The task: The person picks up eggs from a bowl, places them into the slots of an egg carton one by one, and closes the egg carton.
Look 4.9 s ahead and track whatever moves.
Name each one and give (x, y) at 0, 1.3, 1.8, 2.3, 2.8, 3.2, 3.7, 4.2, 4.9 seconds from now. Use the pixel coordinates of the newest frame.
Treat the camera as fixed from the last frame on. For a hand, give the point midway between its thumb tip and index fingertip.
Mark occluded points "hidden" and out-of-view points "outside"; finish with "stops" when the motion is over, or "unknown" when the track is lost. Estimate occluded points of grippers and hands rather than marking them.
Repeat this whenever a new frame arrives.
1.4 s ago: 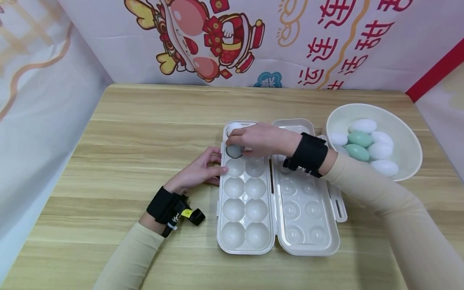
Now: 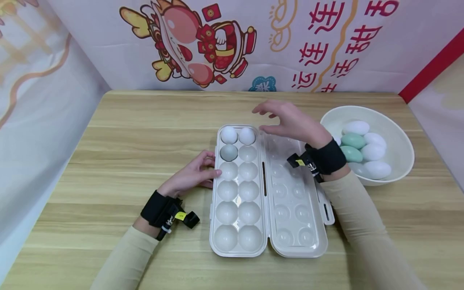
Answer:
white egg: (373, 151) (373, 151) (373, 151) (373, 151) (373, 151) (373, 150) (373, 148) (374, 146) (379, 141)
right hand: (253, 123) (327, 93) (355, 103) (365, 126) (368, 140) (367, 146) (365, 146) (368, 143) (379, 139)

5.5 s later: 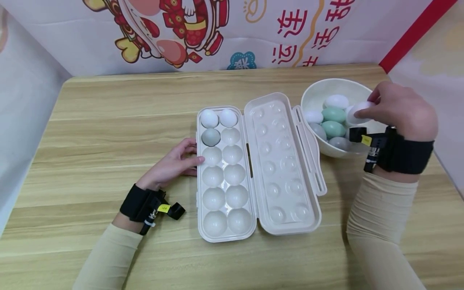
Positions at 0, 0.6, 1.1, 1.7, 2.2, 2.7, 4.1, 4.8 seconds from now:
white egg: (360, 113) (335, 104) (309, 83) (269, 71) (229, 65) (211, 101) (221, 132) (225, 136)
right hand: (359, 112) (333, 102) (306, 83) (265, 71) (224, 66) (206, 104) (215, 132) (219, 135)

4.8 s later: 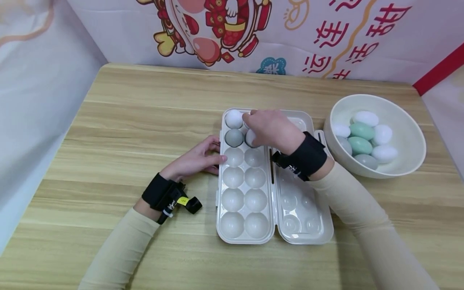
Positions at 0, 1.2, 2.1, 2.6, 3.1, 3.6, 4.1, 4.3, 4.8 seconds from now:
right hand: (246, 136) (249, 127) (270, 113) (308, 101) (340, 114) (339, 124) (334, 130) (331, 131) (329, 132)

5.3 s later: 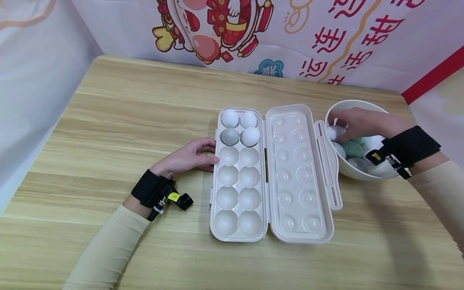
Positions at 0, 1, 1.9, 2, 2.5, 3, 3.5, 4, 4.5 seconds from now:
white egg: (336, 132) (343, 130) (352, 119) (353, 118) (346, 112) (337, 116) (325, 121) (311, 124) (289, 126)
right hand: (326, 134) (336, 132) (346, 123) (345, 122) (341, 118) (332, 122) (320, 129) (306, 132) (284, 132)

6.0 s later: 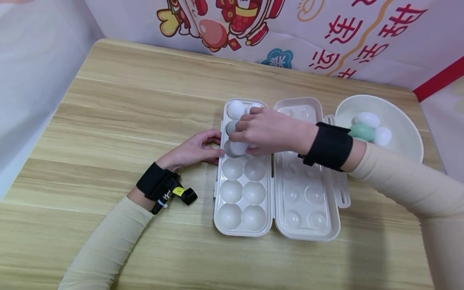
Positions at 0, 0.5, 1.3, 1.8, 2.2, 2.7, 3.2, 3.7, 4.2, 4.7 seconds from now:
right hand: (236, 146) (233, 148) (236, 147) (251, 143) (274, 132) (315, 117) (346, 123) (355, 132) stops

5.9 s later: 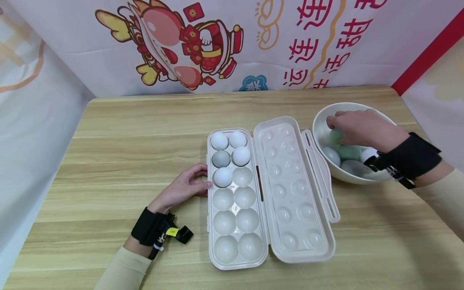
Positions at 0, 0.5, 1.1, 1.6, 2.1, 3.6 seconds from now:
mint green egg: (339, 135) (339, 126) (334, 117) (305, 126) (275, 131) (240, 176)
right hand: (329, 139) (332, 131) (328, 120) (300, 129) (273, 133) (240, 171)

